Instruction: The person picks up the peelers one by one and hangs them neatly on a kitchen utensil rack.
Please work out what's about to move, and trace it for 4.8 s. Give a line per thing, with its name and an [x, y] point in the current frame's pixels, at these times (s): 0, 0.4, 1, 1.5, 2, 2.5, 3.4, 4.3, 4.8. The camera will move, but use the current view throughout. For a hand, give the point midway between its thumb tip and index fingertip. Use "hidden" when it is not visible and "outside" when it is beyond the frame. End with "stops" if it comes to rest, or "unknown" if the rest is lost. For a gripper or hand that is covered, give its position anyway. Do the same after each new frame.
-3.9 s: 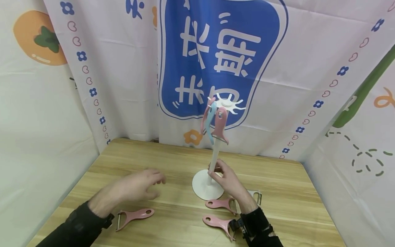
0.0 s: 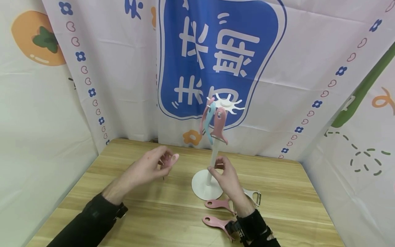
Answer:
pink peeler: [170, 163] [171, 157] [171, 146] [175, 139] [181, 125] [187, 112] [202, 107] [206, 114] [205, 116]
left hand: [167, 163] [169, 157] [167, 146] [170, 137] [176, 124] [183, 111] [198, 104] [204, 110] [200, 115]

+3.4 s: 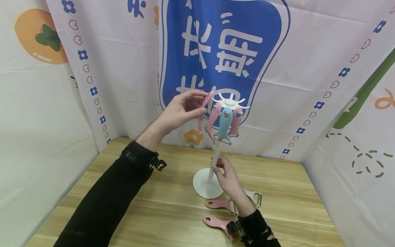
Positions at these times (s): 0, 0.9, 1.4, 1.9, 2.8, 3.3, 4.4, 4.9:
pink peeler: [204, 107] [208, 114] stops
left hand: [201, 104] [206, 110] [202, 115] [192, 127] [206, 157] [210, 165] stops
right hand: [207, 162] [207, 162] [207, 162] [216, 158] [231, 152] [231, 152] [235, 159] [235, 175]

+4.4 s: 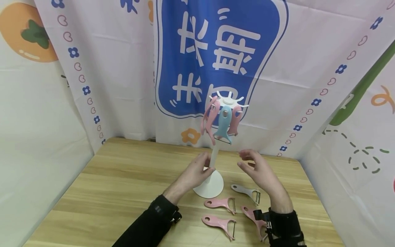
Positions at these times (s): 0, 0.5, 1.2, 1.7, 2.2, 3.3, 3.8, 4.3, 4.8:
white peeler: [246, 191] [246, 191] [242, 191] [242, 187] [244, 181] [249, 157] [251, 145] [252, 135] [256, 123]
right hand: [233, 158] [233, 174] [236, 190] [238, 187] [237, 179] [241, 155] [245, 144] [246, 133] [250, 122]

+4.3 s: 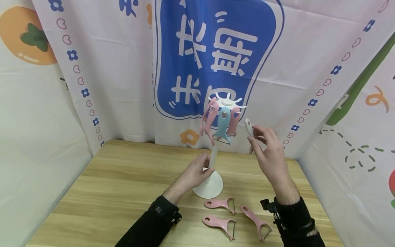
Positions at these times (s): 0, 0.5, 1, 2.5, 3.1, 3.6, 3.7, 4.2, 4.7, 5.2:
white utensil rack: [215, 147] [215, 147] [215, 147] [215, 147] [215, 147] [215, 147] [215, 147] [210, 146] [203, 144] [197, 143]
white peeler: [251, 134] [253, 123] [252, 118] [242, 122] [241, 122] [241, 122] [240, 122] [231, 120] [219, 120] [208, 120]
left hand: [208, 166] [208, 166] [208, 166] [208, 166] [208, 166] [208, 167] [208, 167] [203, 165] [198, 163] [192, 162]
right hand: [245, 133] [248, 122] [247, 116] [235, 121] [235, 122] [235, 123] [235, 124] [235, 128] [229, 139] [222, 154]

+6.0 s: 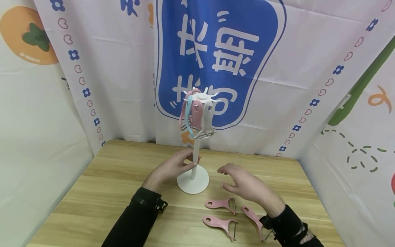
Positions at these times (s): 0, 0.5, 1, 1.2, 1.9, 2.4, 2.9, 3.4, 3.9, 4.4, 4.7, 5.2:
pink peeler: [221, 204] [221, 204] [221, 204] [217, 205] [218, 204] [221, 198] [223, 189] [226, 178] [229, 168] [231, 157] [231, 150] [233, 135]
right hand: [214, 179] [211, 191] [208, 199] [208, 201] [211, 203] [212, 197] [215, 188] [217, 177] [219, 167] [221, 156] [222, 149] [227, 133]

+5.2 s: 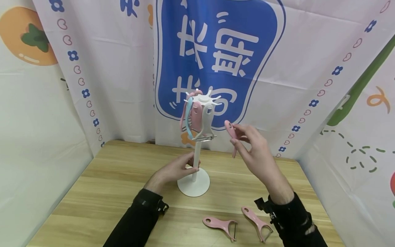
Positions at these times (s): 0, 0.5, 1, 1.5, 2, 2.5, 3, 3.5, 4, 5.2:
pink peeler: [233, 136] [231, 124] [228, 117] [224, 117] [219, 119] stops
right hand: [227, 134] [225, 122] [222, 116] [217, 116] [213, 119] [217, 128] [219, 145] [214, 159] [208, 173] [204, 211]

